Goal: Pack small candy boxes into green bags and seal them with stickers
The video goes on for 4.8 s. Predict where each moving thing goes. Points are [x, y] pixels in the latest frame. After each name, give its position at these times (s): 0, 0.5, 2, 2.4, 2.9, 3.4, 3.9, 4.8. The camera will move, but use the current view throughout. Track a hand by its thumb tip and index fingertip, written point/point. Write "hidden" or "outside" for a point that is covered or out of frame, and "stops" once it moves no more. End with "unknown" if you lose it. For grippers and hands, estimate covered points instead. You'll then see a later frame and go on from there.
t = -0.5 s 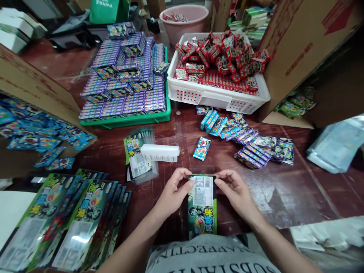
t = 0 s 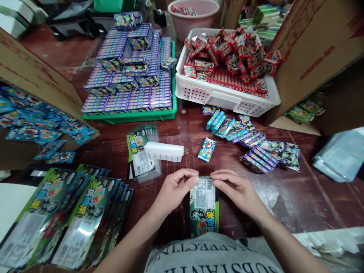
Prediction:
green printed bag: [204, 206] [204, 215] [189, 193] [189, 193] [189, 193] [189, 193] [193, 203] [192, 205]
curled white sticker sheet: [164, 152] [164, 152] [193, 148] [190, 149] [183, 156] [181, 142] [172, 126] [172, 126]
left hand: [199, 179]/[199, 177] [201, 184]/[201, 182] [182, 148]/[177, 131] [176, 137]/[176, 139] [171, 134]/[172, 140] [171, 128]/[171, 133] [187, 179]/[190, 178] [186, 176]/[180, 170]
right hand: [216, 183]/[211, 178] [215, 183]/[214, 187] [204, 137]/[202, 125] [198, 135]/[199, 131] [200, 130]/[198, 133] [193, 125]/[189, 108] [204, 170]/[200, 145] [219, 178]/[228, 151]

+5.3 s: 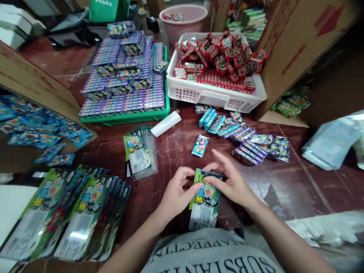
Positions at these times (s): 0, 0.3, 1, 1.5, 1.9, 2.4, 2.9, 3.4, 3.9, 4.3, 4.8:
green printed bag: [205, 201] [200, 201] [199, 208] [71, 236] [67, 226] [67, 226] [67, 226] [67, 226] [67, 226] [67, 226] hidden
green printed bag: [139, 152] [139, 152] [139, 152] [139, 152] [145, 163] [184, 187] [196, 182] [197, 187] [192, 190] [201, 187] [201, 187]
left hand: [198, 188]/[195, 177] [195, 183]/[193, 176] [195, 184]/[194, 179] outside [109, 218]/[96, 205] [187, 183]/[189, 168] [199, 185]/[209, 173] [201, 185]/[202, 179] [186, 180]/[171, 164] [200, 159]/[211, 139] [200, 152]/[208, 138]
right hand: [212, 176]/[220, 149] [214, 178]/[217, 153] [203, 180]/[199, 173] [97, 181]/[99, 177] [153, 191]/[147, 181] [191, 187]/[184, 167] [206, 171]/[209, 160] [216, 171]/[210, 167] [200, 177]/[201, 179] [248, 162]/[229, 156] [276, 194]/[269, 169]

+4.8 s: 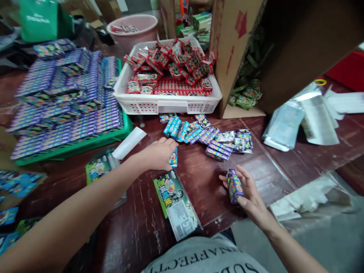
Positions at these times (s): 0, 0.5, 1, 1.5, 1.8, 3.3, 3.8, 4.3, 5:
green printed bag: [176, 205] [176, 205] [176, 205] [176, 205] [176, 205] [176, 205] [176, 205] [176, 205] [160, 211]
blue candy box: [172, 157] [175, 158] [173, 156] [189, 171] [193, 175] [215, 179] [215, 179] [215, 179] [198, 190]
purple candy box: [234, 186] [234, 184] [198, 171] [210, 174] [208, 176] [208, 176] [208, 176] [208, 176] [202, 190]
red candy box: hidden hidden hidden hidden hidden [233, 182] [229, 183] [238, 176] [228, 175]
green candy box: hidden hidden hidden hidden hidden [257, 185] [248, 187] [255, 187] [241, 184]
left hand: [169, 166]/[177, 148] [173, 152]/[178, 147] [175, 163]/[174, 145] [179, 175]/[192, 156] [196, 182]/[203, 154] [231, 194]/[241, 169] [217, 198]/[238, 181] [249, 187]/[235, 162] [175, 231]/[189, 208]
right hand: [240, 195]/[233, 169] [236, 200]/[237, 186] [202, 183]/[197, 162] [214, 187]/[210, 165] [225, 186]/[219, 160] [249, 195]/[251, 165] [246, 203]/[247, 169] [249, 198]/[258, 169] [196, 199]/[191, 171]

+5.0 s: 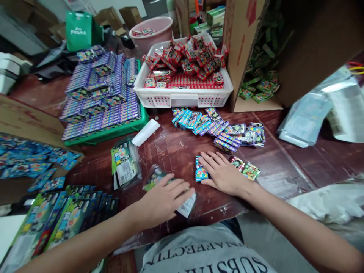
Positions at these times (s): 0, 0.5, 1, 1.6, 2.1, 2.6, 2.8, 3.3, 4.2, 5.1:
green printed bag: [169, 191] [166, 188] [168, 186] [170, 186] [175, 184] [180, 183] [177, 187] [179, 183] [188, 193] [179, 198]
blue candy box: [201, 168] [182, 181] [180, 181] hidden hidden hidden hidden hidden hidden hidden
purple candy box: [208, 174] [203, 184] [200, 184] [200, 168] [198, 177] hidden hidden hidden hidden hidden
red candy box: [237, 164] [237, 164] [237, 164] [237, 164] [237, 164] [219, 184] [210, 189] [204, 182] hidden hidden
green candy box: [250, 171] [250, 171] [250, 171] [250, 171] [250, 171] [232, 187] [222, 189] [211, 181] hidden hidden
left hand: [181, 209]/[195, 190] [181, 200]/[179, 171] [181, 199]/[182, 171] [184, 197]/[185, 169] [189, 195]/[190, 168] [194, 199]/[198, 170] [191, 203]/[196, 173] [193, 198]/[195, 170] [178, 173]/[176, 160] [162, 171]/[165, 170]
right hand: [202, 184]/[198, 159] [199, 190]/[190, 170] [196, 198]/[188, 174] [204, 181]/[196, 160] [201, 198]/[199, 173] [224, 197]/[219, 174] [216, 204]/[206, 180] [217, 196]/[209, 170] [192, 167]/[186, 162] [175, 170]/[176, 170]

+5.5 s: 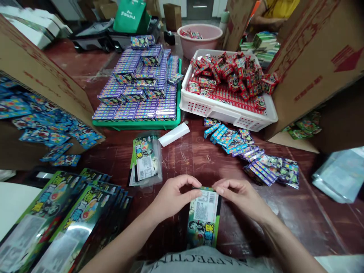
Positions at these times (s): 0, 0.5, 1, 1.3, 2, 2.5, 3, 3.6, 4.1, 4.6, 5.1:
green printed bag: [204, 218] [195, 207] [195, 207] [195, 207] [195, 207] [195, 207] [195, 207] [195, 207] [197, 209] [201, 212] [193, 190]
curled white sticker sheet: [174, 134] [173, 137] [212, 169] [200, 156] [197, 153] [206, 169] [209, 171] [210, 164] [197, 148] stops
left hand: [201, 192]/[201, 190] [177, 162]/[179, 157] [193, 158]/[196, 136] [191, 150]/[189, 132] [190, 148]/[188, 139] [190, 161]/[184, 136] [201, 157]/[197, 144] [199, 154]/[197, 142] [188, 180]/[190, 179] [194, 184]/[197, 184] [179, 169]/[172, 159]
right hand: [219, 192]/[216, 196] [183, 135]/[178, 132] [198, 155]/[199, 155] [216, 147]/[213, 134] [215, 156]/[217, 151] [214, 160]/[211, 149] [213, 160]/[211, 155] [211, 154]/[207, 137] [209, 176]/[204, 154] [204, 184]/[199, 155] [225, 187]/[238, 159]

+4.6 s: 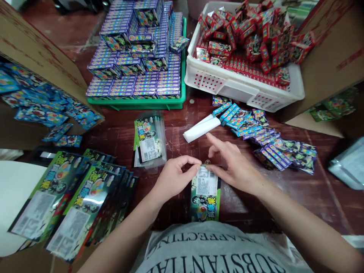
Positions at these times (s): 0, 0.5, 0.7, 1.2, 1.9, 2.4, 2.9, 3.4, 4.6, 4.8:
green printed bag: [205, 193] [197, 172] [215, 162] [222, 195] [215, 199] [216, 205] [216, 209] [125, 205] [53, 218] [53, 218]
green printed bag: [150, 139] [150, 139] [150, 139] [150, 139] [150, 139] [150, 139] [150, 139] [150, 139] [189, 187] [194, 173]
left hand: [199, 167]/[202, 166] [183, 152]/[175, 141] [191, 164]/[180, 142] [217, 184]/[215, 165] [209, 172]/[210, 167] [214, 176]/[213, 175] [215, 182]/[216, 178] [145, 221]/[122, 188] [189, 175]/[182, 164] [201, 177]/[201, 168]
right hand: [210, 167]/[207, 136] [233, 170]/[250, 141] [249, 170]/[273, 151] [239, 178]/[269, 158] [231, 179]/[249, 150] [232, 175]/[243, 143] [225, 182]/[222, 177] [142, 172]/[141, 167] [206, 251]/[198, 246] [208, 210]/[199, 187]

